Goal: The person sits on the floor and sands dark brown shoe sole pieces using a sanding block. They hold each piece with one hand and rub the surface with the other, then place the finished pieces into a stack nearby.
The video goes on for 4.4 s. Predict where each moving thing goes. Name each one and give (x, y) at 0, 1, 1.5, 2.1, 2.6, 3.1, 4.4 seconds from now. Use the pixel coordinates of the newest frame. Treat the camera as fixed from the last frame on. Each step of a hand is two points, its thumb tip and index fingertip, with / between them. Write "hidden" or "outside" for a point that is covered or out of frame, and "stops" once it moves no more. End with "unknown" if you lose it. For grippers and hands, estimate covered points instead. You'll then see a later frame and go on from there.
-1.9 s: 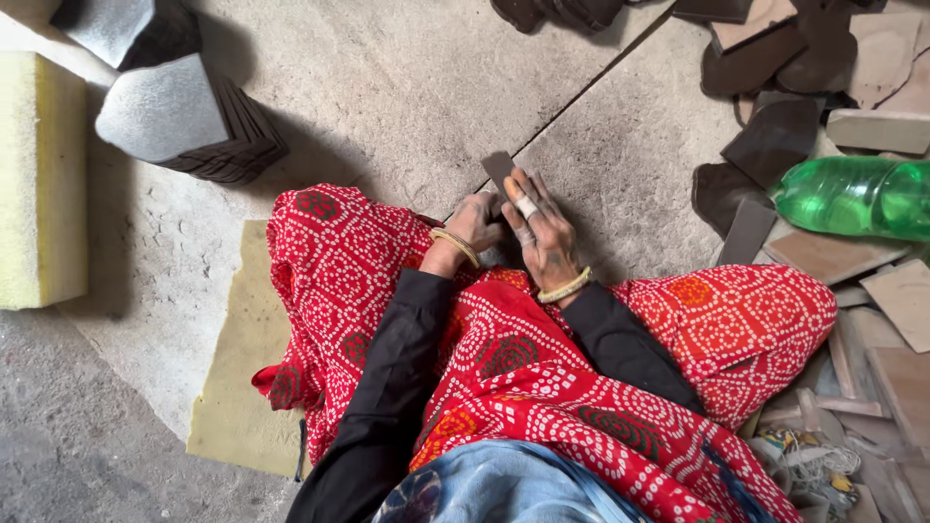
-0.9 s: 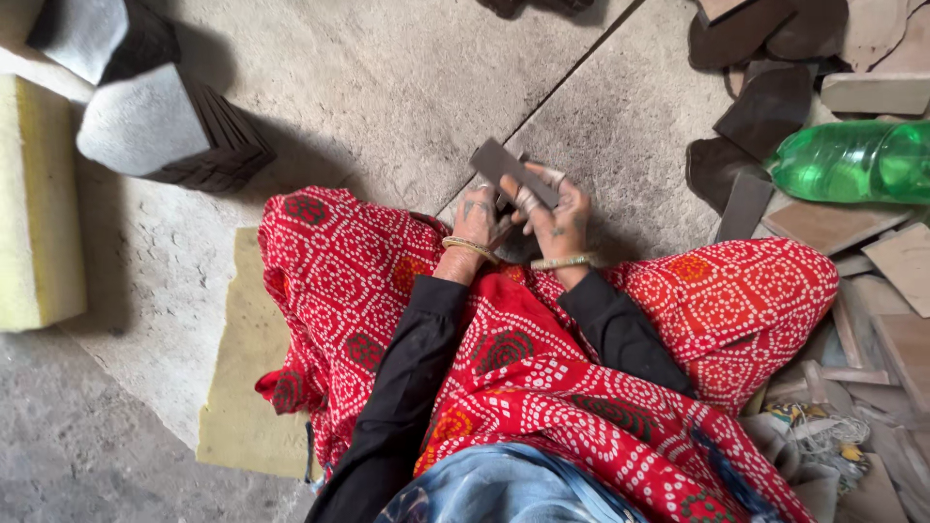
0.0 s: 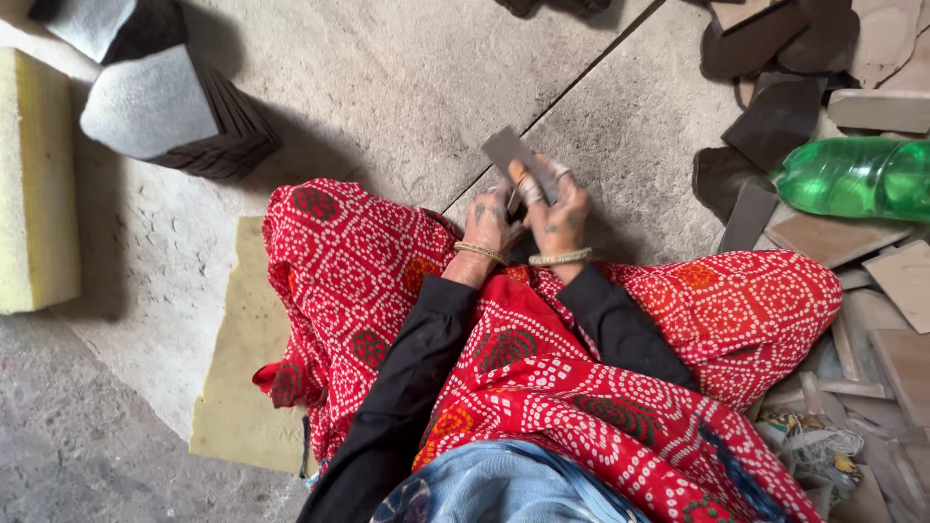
flat rectangular sanding block: (520, 166) (517, 170) (516, 162) (542, 141) (523, 133) (518, 144) (554, 138)
dark brown sole piece: (514, 215) (517, 218) (511, 211) (525, 196) (518, 196) (515, 201) (519, 192)
left hand: (523, 219)/(512, 195) (520, 221)/(514, 189) (519, 227)/(511, 179) (524, 230)/(513, 167) (518, 222)/(515, 162) (516, 226)/(516, 166) (503, 212)/(517, 163)
right hand: (519, 188)/(533, 167) (529, 174)/(540, 158) (522, 174)/(530, 165) (542, 153)/(556, 139) (523, 138)/(528, 130) (529, 142)/(540, 127) (559, 149)/(564, 143)

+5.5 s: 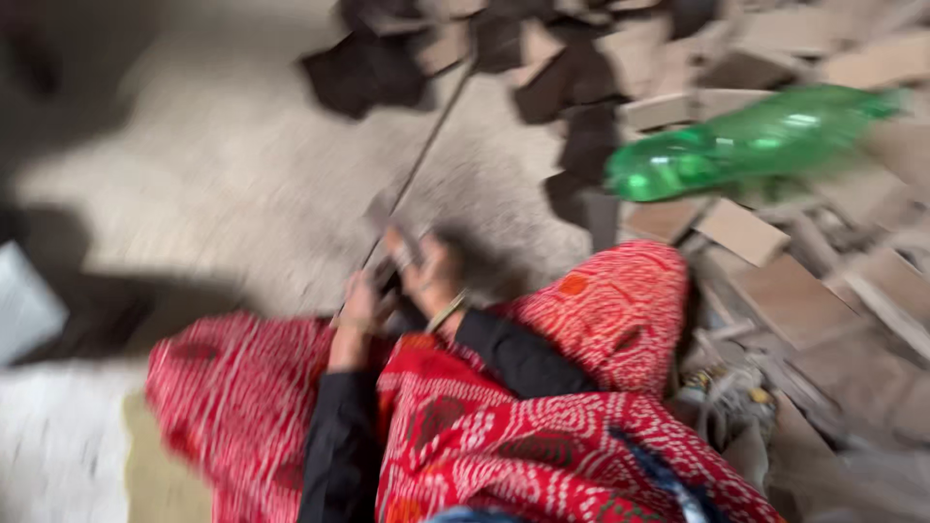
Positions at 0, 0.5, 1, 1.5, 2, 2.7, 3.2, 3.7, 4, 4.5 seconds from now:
flat rectangular sanding block: (394, 232) (378, 237) (373, 213) (357, 236) (394, 232) (415, 213) (397, 251) (422, 230) (425, 230) (428, 223)
dark brown sole piece: (387, 279) (377, 296) (368, 273) (396, 277) (422, 280) (431, 267) (425, 286) (434, 275) (438, 277) (443, 270)
left hand: (396, 293)/(394, 261) (387, 288)/(381, 270) (373, 278)/(368, 242) (386, 284)/(370, 274) (422, 282)/(409, 253) (431, 293)/(415, 251) (439, 289)/(434, 251) (439, 295)/(430, 239) (434, 294)/(443, 246) (435, 296)/(453, 248)
right hand: (393, 245)/(414, 256) (373, 254)/(378, 239) (376, 217)/(384, 199) (366, 253)/(374, 237) (408, 232)/(411, 229) (423, 221)/(424, 211) (410, 249)/(411, 234) (431, 240)/(434, 224) (431, 236)/(436, 220) (434, 230)/(439, 214)

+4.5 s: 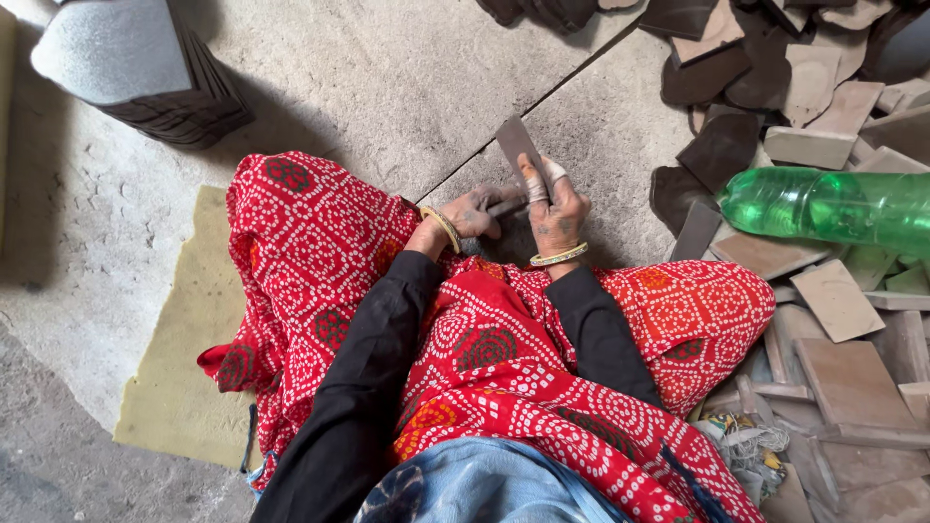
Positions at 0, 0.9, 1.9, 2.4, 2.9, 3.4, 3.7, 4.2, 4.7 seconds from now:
flat rectangular sanding block: (525, 160) (507, 167) (511, 131) (508, 139) (498, 157) (475, 164) (507, 153) (497, 169) (515, 162)
dark brown sole piece: (510, 215) (498, 207) (501, 196) (500, 196) (495, 213) (482, 227) (497, 210) (489, 222) (499, 213)
left hand: (492, 236)/(528, 199) (509, 220)/(524, 163) (502, 217)/(507, 167) (502, 217)/(510, 168) (492, 227)/(496, 189) (492, 209)/(494, 194) (489, 219)/(499, 180) (474, 232)/(485, 185) (490, 229)/(499, 186)
right hand: (528, 170)/(538, 157) (527, 177)/(541, 163) (522, 143)/(522, 136) (523, 142)/(518, 138) (509, 170)/(512, 168) (489, 177)/(491, 164) (510, 161)/(509, 158) (507, 176)/(516, 173) (521, 171)/(531, 165)

